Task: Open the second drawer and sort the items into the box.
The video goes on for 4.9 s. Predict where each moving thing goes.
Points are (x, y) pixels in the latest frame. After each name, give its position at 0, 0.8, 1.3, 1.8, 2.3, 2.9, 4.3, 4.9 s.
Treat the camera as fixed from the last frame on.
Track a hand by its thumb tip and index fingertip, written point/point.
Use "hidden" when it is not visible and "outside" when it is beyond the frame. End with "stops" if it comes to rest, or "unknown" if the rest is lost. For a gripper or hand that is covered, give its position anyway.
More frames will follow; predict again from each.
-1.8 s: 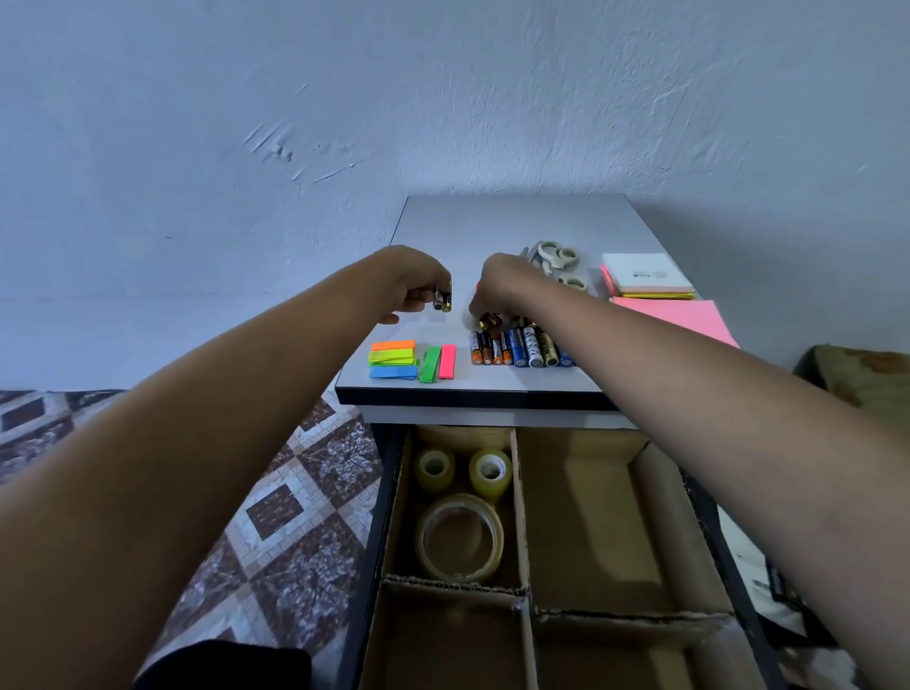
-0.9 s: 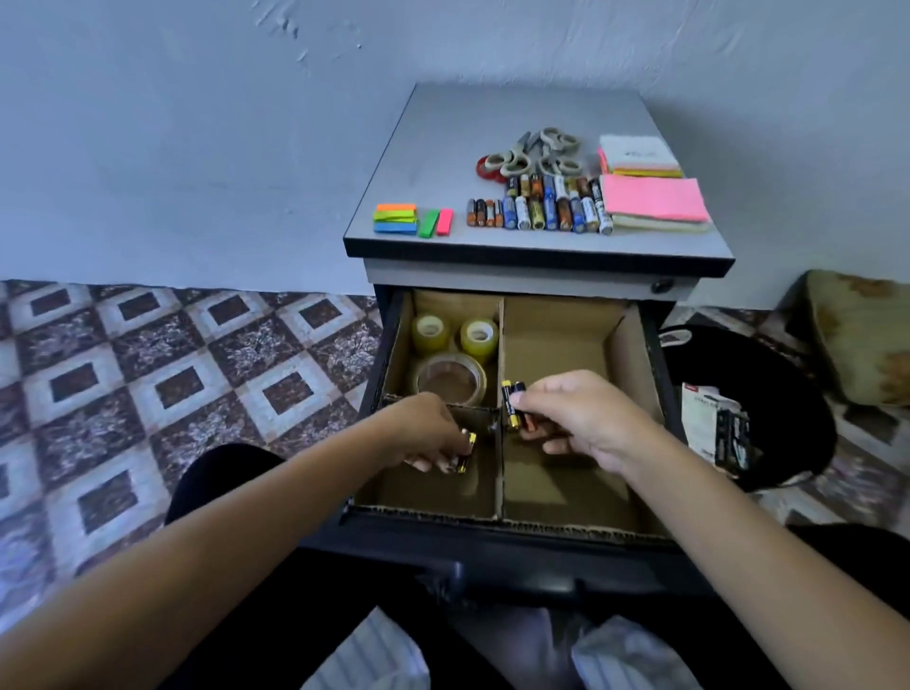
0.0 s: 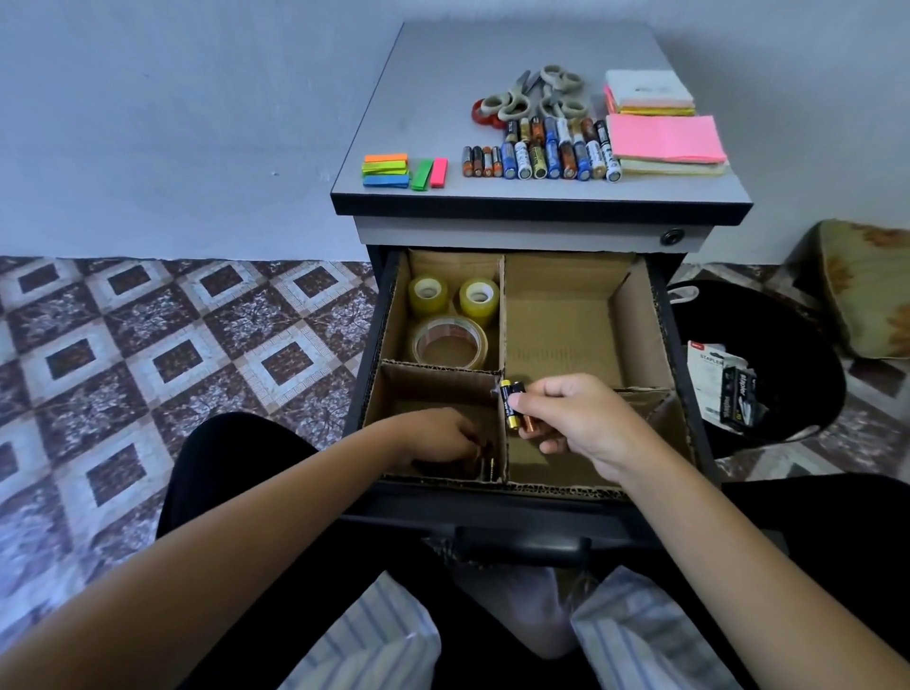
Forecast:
bunch of black, yellow and copper small batteries: (513, 404) (491, 414) (471, 467) stops
bunch of orange and grey small batteries: (473, 161) (473, 161) (473, 161) (473, 161) (473, 161) (473, 161) (483, 153) (469, 128)
left hand: (476, 446)/(483, 451) (489, 393)/(496, 394) (473, 440)/(469, 441) (452, 449)/(470, 456) (486, 337)/(487, 352) (480, 166)/(474, 145) (493, 169)/(490, 144) (480, 151)/(474, 128)
right hand: (505, 397)/(507, 416) (532, 387)/(525, 382) (623, 369)/(639, 340) (624, 370)/(636, 347) (629, 296)/(628, 281) (531, 137)/(525, 136) (503, 151)/(505, 112) (480, 165)/(483, 125)

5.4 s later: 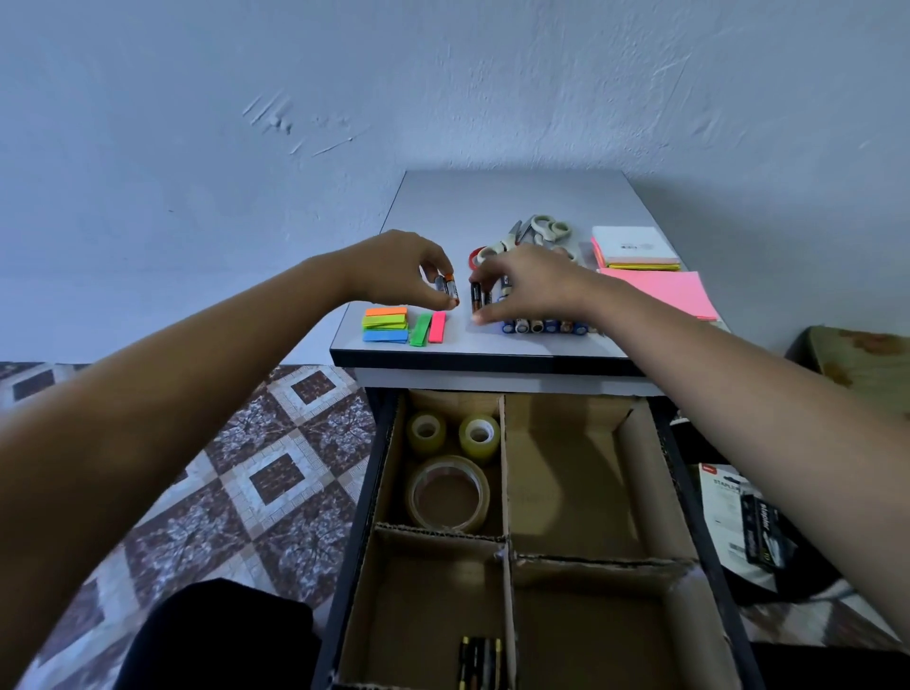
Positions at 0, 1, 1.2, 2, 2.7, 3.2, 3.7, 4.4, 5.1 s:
bunch of orange and grey small batteries: (446, 286) (458, 653) (458, 656) hidden hidden (450, 655) stops
bunch of black, orange and blue small batteries: (479, 296) (503, 540) (499, 547) (416, 628) (429, 649) stops
pair of blue and black-gold batteries: (507, 308) (507, 308) (507, 308) (507, 308) (507, 308) (507, 308) (507, 308) (462, 297) (502, 292)
left hand: (459, 299)/(455, 271) (448, 642)/(449, 626) (436, 639)/(455, 637) (388, 493)/(377, 450) (383, 491)/(373, 448) (425, 392)/(423, 366) (501, 310)/(492, 302) (469, 284)/(457, 287) (511, 290)/(499, 282)
right hand: (468, 316)/(469, 275) (487, 571)/(478, 500) (485, 578)/(476, 508) (413, 663)/(427, 629) (434, 613)/(408, 627) (487, 442)/(478, 440) (560, 277)/(560, 291) (498, 319)/(526, 302) (531, 271)/(552, 259)

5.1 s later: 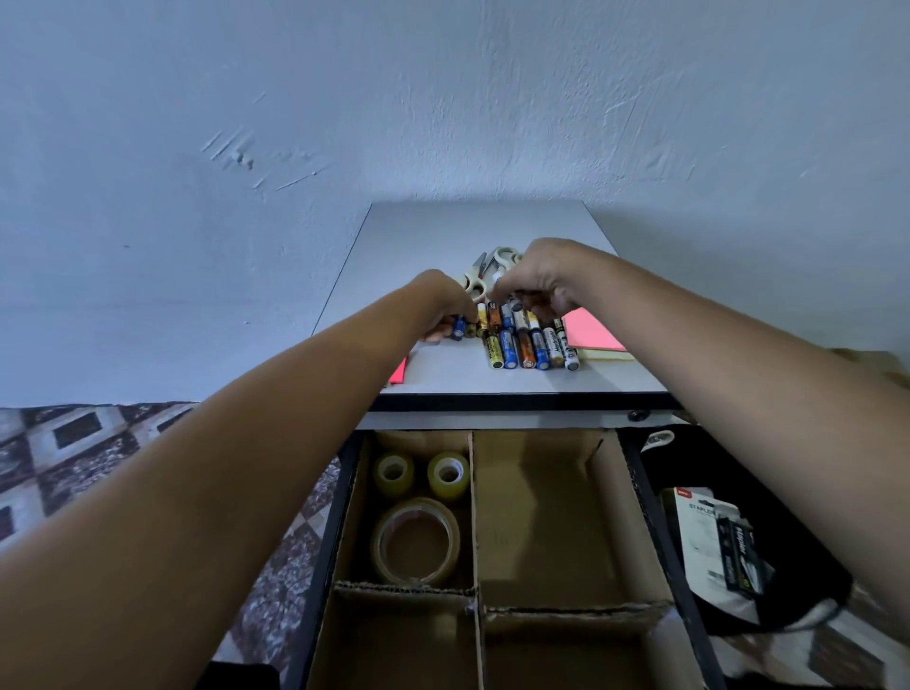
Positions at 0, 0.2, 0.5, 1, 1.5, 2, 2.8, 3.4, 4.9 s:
pair of blue and black-gold batteries: (464, 327) (453, 323) (427, 307) (417, 294) (421, 554) outside outside stops
pair of white and gold batteries: hidden hidden hidden (471, 287) (502, 508) (490, 626) (386, 661) outside (358, 685)
left hand: (473, 324)/(459, 318) (463, 319)/(452, 320) (436, 303)/(428, 307) (426, 284)/(419, 293) (428, 541)/(420, 548) (385, 681)/(390, 641) (328, 549)/(324, 517) (336, 551)/(328, 514) (338, 554)/(329, 516)
right hand: (492, 306)/(511, 294) (482, 311)/(499, 303) (473, 304)/(487, 299) (456, 279)/(480, 275) (478, 513)/(486, 523) (466, 626)/(473, 639) (369, 665)/(379, 662) (370, 650)/(360, 641) (351, 630)/(360, 624)

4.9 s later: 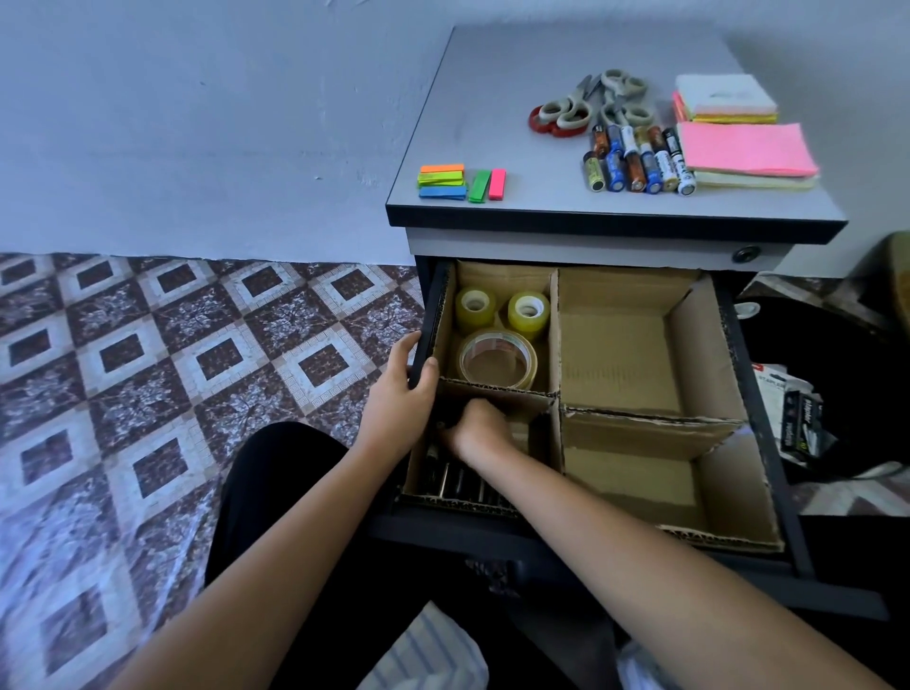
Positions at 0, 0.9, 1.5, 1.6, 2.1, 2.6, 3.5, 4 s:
pair of olive-gold and copper batteries: (596, 159) (596, 159) (596, 159) (589, 173) (554, 143) (590, 149) (540, 110) (526, 272)
pair of blue batteries: (614, 159) (614, 159) (614, 159) (614, 159) (614, 156) (659, 107) (595, 150) (580, 231)
left hand: (433, 357)/(422, 329) (451, 305)/(432, 272) (596, 159)/(591, 158) (595, 168)/(590, 158) (565, 132)/(556, 121) (603, 139)/(592, 131) (552, 103)/(551, 98) (530, 269)/(534, 274)
right hand: (439, 423)/(444, 423) (507, 337)/(503, 356) (660, 129)/(667, 139) (647, 127)/(666, 125) (609, 152)/(636, 138) (635, 110)/(662, 92) (597, 136)/(621, 109) (560, 224)/(575, 235)

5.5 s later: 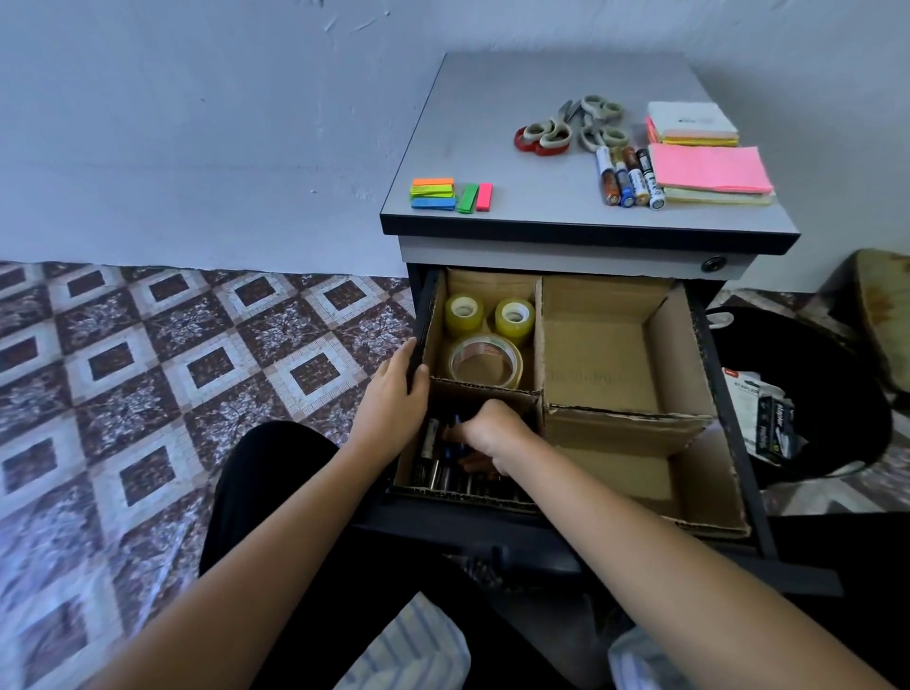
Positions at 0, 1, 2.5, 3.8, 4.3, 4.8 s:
pair of blue batteries: (451, 447) hidden hidden (493, 454) stops
left hand: (425, 362)/(413, 332) (423, 363)/(413, 333) (422, 363)/(411, 333) (423, 363)/(412, 334) (433, 329)/(425, 299) (598, 164)/(593, 177)
right hand: (440, 433)/(455, 435) (443, 442)/(459, 432) (449, 429)/(438, 429) (457, 454)/(452, 456) (498, 363)/(479, 354) (691, 153)/(681, 161)

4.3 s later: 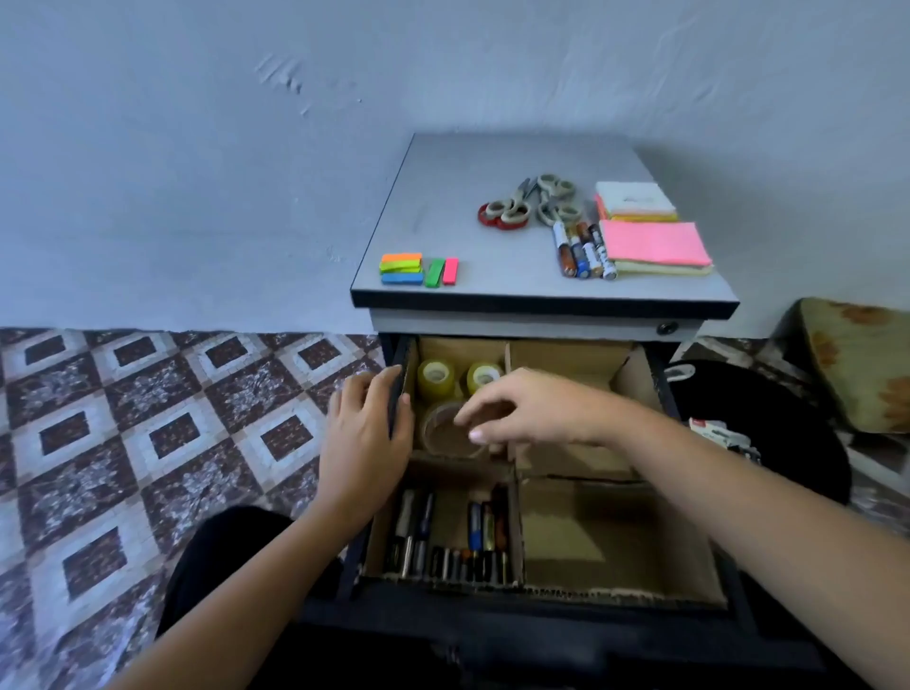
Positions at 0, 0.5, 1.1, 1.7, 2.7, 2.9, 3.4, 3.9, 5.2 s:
pair of copper and white batteries: (564, 250) (564, 250) (526, 246) (561, 243) (513, 229) (512, 249) (467, 509) (447, 512) (442, 513)
pair of blue and white-gold batteries: (579, 252) (579, 252) (584, 263) (621, 196) (565, 225) (564, 205) (548, 463) (540, 489) (421, 510)
left hand: (405, 398)/(396, 367) (556, 237)/(552, 250) (527, 227)/(530, 233) (565, 228)/(553, 225) (520, 219)/(518, 216) (516, 242)/(515, 239) (470, 508)/(466, 512) (442, 487)/(452, 493) (396, 424)/(379, 396)
right hand: (469, 433)/(450, 423) (637, 230)/(629, 236) (575, 246)/(604, 236) (602, 204)/(623, 197) (565, 222)/(575, 217) (544, 199)/(567, 197) (530, 453)/(537, 472) (523, 478)/(525, 497) (467, 507)/(446, 494)

